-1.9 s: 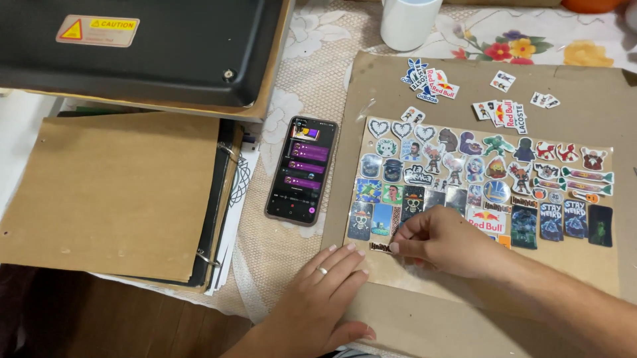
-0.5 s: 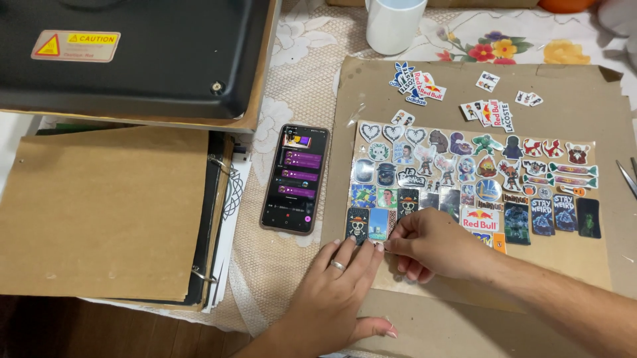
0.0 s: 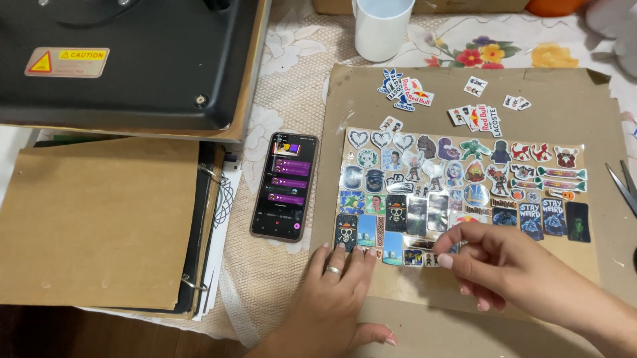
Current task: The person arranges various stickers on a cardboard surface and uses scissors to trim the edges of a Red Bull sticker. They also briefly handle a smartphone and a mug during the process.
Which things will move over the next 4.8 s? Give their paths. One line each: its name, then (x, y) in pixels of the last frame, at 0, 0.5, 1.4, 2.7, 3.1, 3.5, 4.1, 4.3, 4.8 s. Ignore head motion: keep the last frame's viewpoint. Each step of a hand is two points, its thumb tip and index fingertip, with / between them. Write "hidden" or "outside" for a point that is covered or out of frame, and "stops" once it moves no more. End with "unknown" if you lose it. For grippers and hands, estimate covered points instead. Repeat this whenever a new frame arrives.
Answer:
left hand: (398, 345)/(370, 254) (313, 277)/(325, 274) (303, 259)/(288, 229) (292, 214)/(292, 216) (393, 190)/(384, 192) (383, 187)/(384, 161) (364, 248)/(348, 183) (359, 256)/(337, 192) (369, 274)/(350, 184)
right hand: (441, 259)/(439, 265) (444, 322)/(438, 315) (516, 290)/(520, 302) (584, 256)/(574, 232) outside outside (492, 130)/(482, 106) (455, 125)/(444, 105) (386, 142)/(378, 124)

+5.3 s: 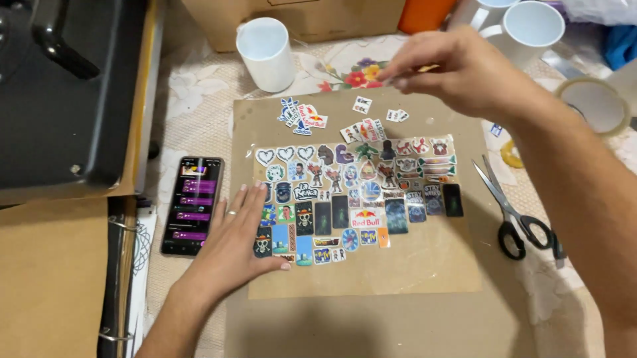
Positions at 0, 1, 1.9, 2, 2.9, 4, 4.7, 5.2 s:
white sticker with two cartoon figures: (388, 80) (430, 235) (424, 240) stops
strip of clear tape: hidden hidden hidden hidden (278, 61) (327, 77) (388, 223) (392, 242)
left hand: (290, 268)/(264, 187) (316, 272)/(305, 216) (245, 194)/(255, 143) (249, 162)/(233, 127) (266, 80)/(271, 85) (308, 145)/(304, 144) (360, 261)/(364, 255) (320, 249)/(292, 239)
right hand: (396, 87)/(380, 77) (435, 226)/(437, 206) (451, 211)/(459, 199) (451, 208)/(457, 197) (307, 58)/(292, 47) (347, 71)/(335, 61) (425, 223)/(433, 218) (451, 239)/(456, 226)

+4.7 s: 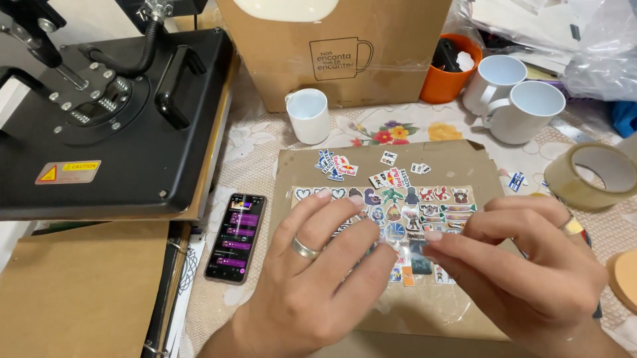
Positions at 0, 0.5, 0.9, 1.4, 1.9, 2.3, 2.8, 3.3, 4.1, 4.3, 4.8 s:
strip of clear tape: (403, 234) (406, 250) (418, 259) (416, 267) (395, 281) (408, 287) (426, 264) (425, 261) (414, 250) (417, 251) (426, 258)
left hand: (382, 250)/(385, 253) (354, 241)/(334, 232) (396, 297)/(406, 285) (386, 299)/(396, 288) (386, 286)/(391, 329) (376, 275)/(392, 320) (380, 268)/(397, 266) (397, 263)/(398, 216) (390, 251)/(396, 243) (393, 254)/(396, 244) (395, 265)/(406, 248)
right hand: (433, 240)/(439, 236) (457, 259)/(460, 247) (450, 277)/(439, 261) (444, 278)/(429, 270) (437, 268)/(398, 249) (429, 273)/(420, 274) (458, 275)/(452, 271) (442, 278)/(446, 261) (489, 306)/(436, 246) (505, 307)/(440, 249) (507, 321)/(453, 260)

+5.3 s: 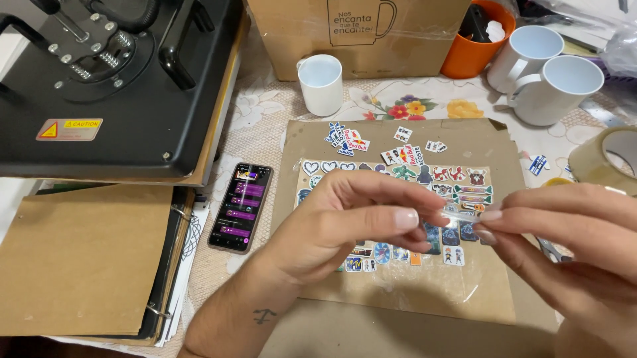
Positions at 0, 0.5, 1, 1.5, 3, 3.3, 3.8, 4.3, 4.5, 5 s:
black-handled scissors: (541, 271) (541, 271) (541, 271) (541, 271) (542, 340) (508, 337) (501, 330) (502, 295) (498, 291) (519, 282)
strip of clear tape: (461, 215) (455, 207) (458, 200) (473, 199) (484, 279) (483, 280) (477, 272) (458, 255) (466, 252) (457, 253)
left hand: (409, 220)/(439, 202) (432, 211)/(430, 197) (437, 202)/(440, 190) (453, 209)/(455, 190) (463, 280)/(455, 273) (470, 284)/(464, 275) (466, 281)/(458, 263) (459, 286)/(431, 246) (466, 265)/(469, 256) (454, 264)/(446, 245)
right hand: (484, 231)/(492, 215) (481, 213)/(483, 210) (483, 203)/(477, 195) (511, 212)/(513, 197) outside/(497, 349) (446, 351)/(455, 315) (443, 331)/(457, 316) (462, 297)/(466, 297) (483, 287)/(476, 287) (487, 304)/(500, 279)

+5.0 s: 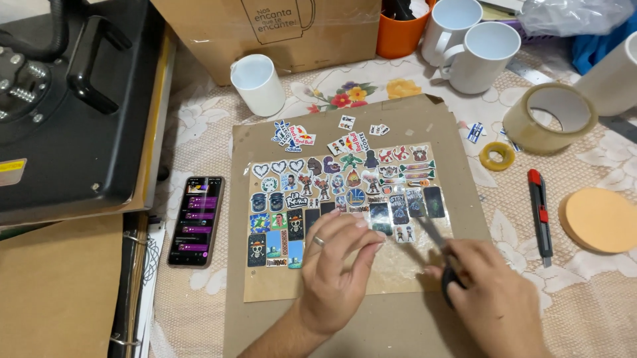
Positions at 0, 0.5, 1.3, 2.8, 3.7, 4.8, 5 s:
black-handled scissors: (442, 249) (488, 210) stops
white sticker with two cartoon figures: (403, 234) (403, 234) (388, 269) (406, 240) (418, 220) (401, 234) (400, 234)
left hand: (381, 242)/(362, 228) (344, 247)/(332, 223) (364, 264)/(368, 258) (386, 276)/(385, 226) (386, 267)/(377, 209) (387, 261)/(392, 202) (388, 260)/(392, 201)
right hand: (433, 272)/(444, 246) (409, 250)/(413, 233) (407, 270)/(404, 270) (412, 238)/(420, 211) (429, 218)/(430, 220) (405, 230)/(421, 212) (408, 233)/(421, 215)

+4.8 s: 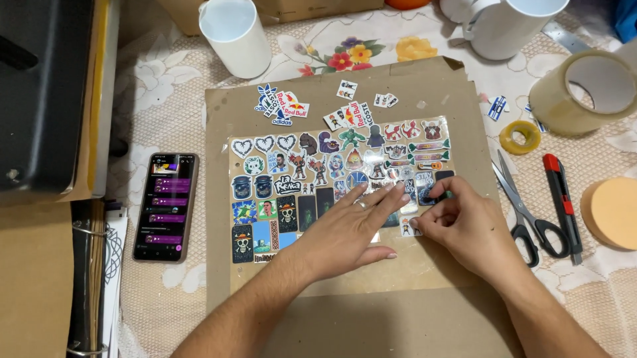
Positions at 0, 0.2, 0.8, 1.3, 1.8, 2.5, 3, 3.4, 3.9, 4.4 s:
black-handled scissors: (523, 212) (523, 212) (523, 212) (557, 245) outside outside (474, 325) (444, 325) (481, 265) (481, 265)
strip of clear tape: hidden hidden hidden (363, 226) (416, 251) (420, 252) (393, 247) (391, 257) hidden hidden
left hand: (394, 256)/(404, 191) (394, 256)/(405, 190) (396, 242)/(404, 184) (355, 233)/(361, 222) (397, 257)/(411, 247) (410, 256)/(421, 249) (402, 278)/(385, 248) (398, 269)/(406, 263) (276, 257)/(253, 235) (274, 263)/(246, 245)
right hand: (415, 222)/(434, 202) (418, 224)/(434, 204) (491, 200)/(495, 187) (530, 252)/(543, 215) (477, 320)/(495, 280) (405, 315)/(421, 301) (425, 282)/(429, 279) (427, 282)/(429, 272) (512, 209)/(499, 191) (355, 123)/(354, 108)

